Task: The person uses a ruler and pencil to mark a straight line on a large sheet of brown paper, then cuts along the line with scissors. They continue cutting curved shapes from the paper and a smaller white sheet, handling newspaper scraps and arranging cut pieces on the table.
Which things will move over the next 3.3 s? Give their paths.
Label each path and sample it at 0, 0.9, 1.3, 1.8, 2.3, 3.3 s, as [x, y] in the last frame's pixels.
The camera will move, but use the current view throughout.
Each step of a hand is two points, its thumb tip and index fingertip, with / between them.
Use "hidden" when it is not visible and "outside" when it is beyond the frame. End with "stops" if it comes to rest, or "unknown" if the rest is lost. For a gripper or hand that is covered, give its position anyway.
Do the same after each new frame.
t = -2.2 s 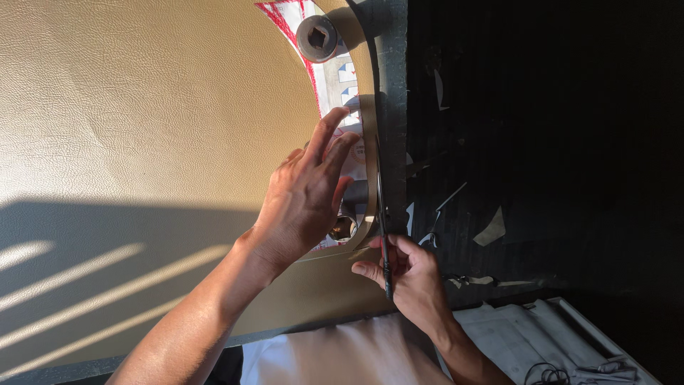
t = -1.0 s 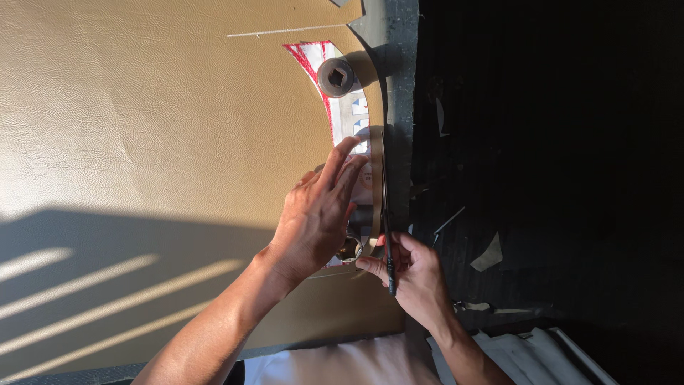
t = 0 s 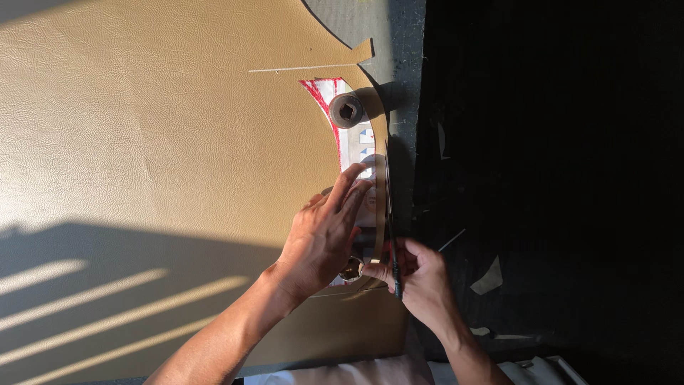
black and red scissors: [392, 233] [394, 208] [400, 195] [405, 177] [409, 166] [412, 146]
right hand: [365, 270]/[374, 254] [375, 251]/[383, 235] [386, 242]/[394, 226] [396, 232]/[408, 215] [407, 222]/[413, 203] [417, 194]/[421, 180]

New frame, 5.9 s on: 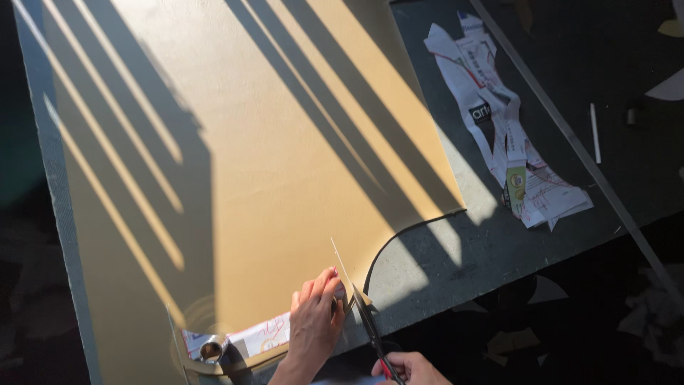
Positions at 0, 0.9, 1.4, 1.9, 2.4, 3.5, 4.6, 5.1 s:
black and red scissors: hidden [371, 331] [372, 334] [366, 321] [363, 309] [378, 302] [385, 216] [377, 190]
left hand: [338, 303]/[336, 276] [335, 304]/[331, 280] [335, 306]/[330, 277] [337, 306]/[330, 277] [336, 306]/[330, 277] [342, 310]/[338, 280] [350, 293]/[328, 271] [350, 293]/[329, 272]

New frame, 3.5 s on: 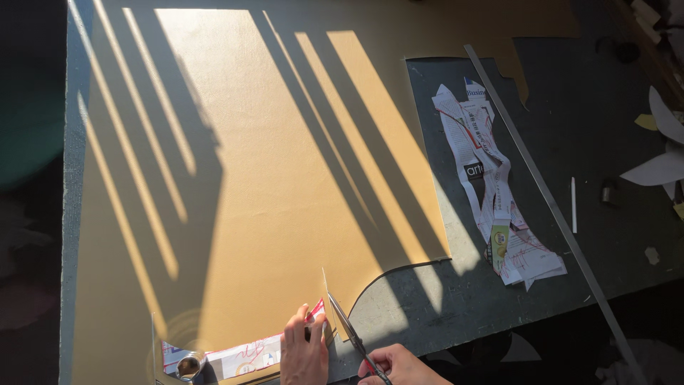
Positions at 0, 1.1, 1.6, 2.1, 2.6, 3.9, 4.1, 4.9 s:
black and red scissors: [357, 342] [374, 259] [369, 232] [367, 233] [366, 232] [350, 250] [356, 247] [350, 263]
left hand: [321, 346]/[320, 315] [331, 330]/[314, 305] [331, 330]/[314, 306] [332, 330]/[317, 308] [334, 329]/[318, 308] [331, 331]/[314, 318] [331, 330]/[313, 319] [330, 331]/[301, 336]
right hand: [363, 382]/[368, 380] [401, 259]/[401, 266] [399, 230]/[383, 225] [350, 204]/[383, 221] [371, 222]/[384, 218] [333, 223]/[365, 240] [384, 249]/[368, 239] [374, 256]/[361, 260]

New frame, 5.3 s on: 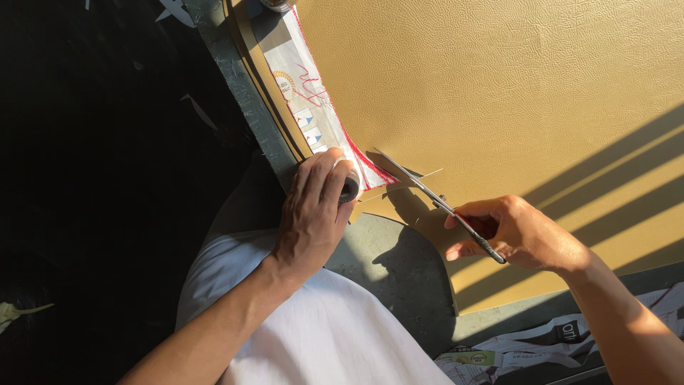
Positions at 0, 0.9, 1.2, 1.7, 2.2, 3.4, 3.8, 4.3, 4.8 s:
black and red scissors: [441, 203] [418, 202] [410, 202] [402, 203] [389, 195] [370, 176] [367, 170] [363, 164] [358, 154]
shiny chrome socket weight: [278, 3] [278, 3] [278, 3] [278, 3] [278, 3] [278, 3] [278, 3] [267, 25] [263, 33]
left hand: [354, 202]/[350, 163] [351, 203]/[346, 168] [351, 202]/[344, 169] [349, 205]/[341, 174] [347, 210]/[339, 175] [333, 216]/[328, 159] [282, 52]/outside [275, 55]/outside [268, 46]/outside
right hand: [473, 254]/[455, 226] [411, 253]/[429, 234] [399, 252]/[411, 227] [386, 248]/[395, 226] [369, 239]/[380, 221] [351, 222]/[355, 199] [350, 222]/[356, 202] [345, 215]/[351, 200] [335, 210]/[351, 198]

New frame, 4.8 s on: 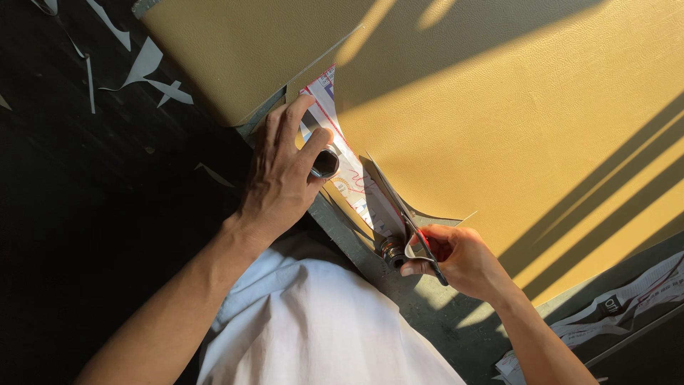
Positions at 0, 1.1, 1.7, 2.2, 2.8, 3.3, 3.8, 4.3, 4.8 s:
black and red scissors: [407, 220] [391, 210] [377, 201] [362, 194] [355, 187] [348, 178] [344, 168] [341, 158] [342, 147]
left hand: [328, 169]/[325, 139] [323, 174]/[321, 96] [318, 175]/[320, 95] [317, 178]/[320, 95] [317, 174]/[319, 94] [317, 173]/[316, 95] [316, 170]/[316, 94] [321, 170]/[315, 93] [325, 170]/[316, 95]
right hand: [405, 274]/[410, 257] [385, 263]/[392, 248] [363, 254]/[371, 239] [340, 246]/[351, 235] [327, 236]/[341, 228] [316, 227]/[330, 216] [311, 214]/[324, 203] [311, 203]/[320, 192] [314, 191]/[320, 179]

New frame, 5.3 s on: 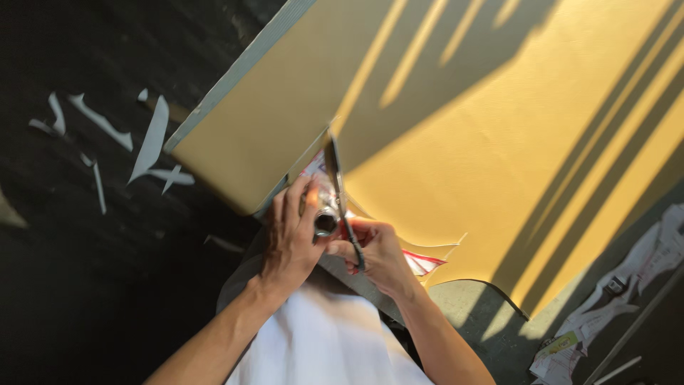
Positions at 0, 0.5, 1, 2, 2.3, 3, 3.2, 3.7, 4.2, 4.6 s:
black and red scissors: [342, 206] [405, 296] [322, 315] [278, 190] [281, 185] [407, 295] [435, 295] [459, 376] outside outside
dark metal socket weight: hidden [414, 287] [414, 287] [414, 287] [414, 287] [414, 287] [410, 286] [410, 340] outside outside
shiny chrome socket weight: [325, 220] [328, 216] [331, 206] [331, 206] [331, 206] [331, 206] [334, 209] [332, 201] [317, 176] [309, 164]
curved white paper pattern with red edge: [351, 221] [351, 221] [351, 221] [351, 221] [351, 221] [351, 221] [368, 234] [364, 223] [354, 201] [336, 192]
curved tan leather piece: hidden [356, 243] [356, 243] [356, 243] [356, 243] [356, 243] [359, 247] [357, 237] [346, 214] [328, 203]
left hand: [335, 229]/[314, 180] [333, 232]/[333, 204] [289, 221]/[288, 173] [258, 165]/[254, 150] [258, 165]/[254, 149] [302, 203]/[330, 174] [321, 224]/[360, 202] [320, 225]/[368, 210] [313, 201]/[339, 172] [336, 180]/[340, 152]
right hand: [328, 247]/[331, 241] [380, 341]/[386, 326] [292, 370]/[304, 351] [229, 204]/[242, 208] [231, 200]/[247, 204] [361, 282]/[402, 295] [400, 285]/[441, 300] [425, 377]/[450, 374] outside outside

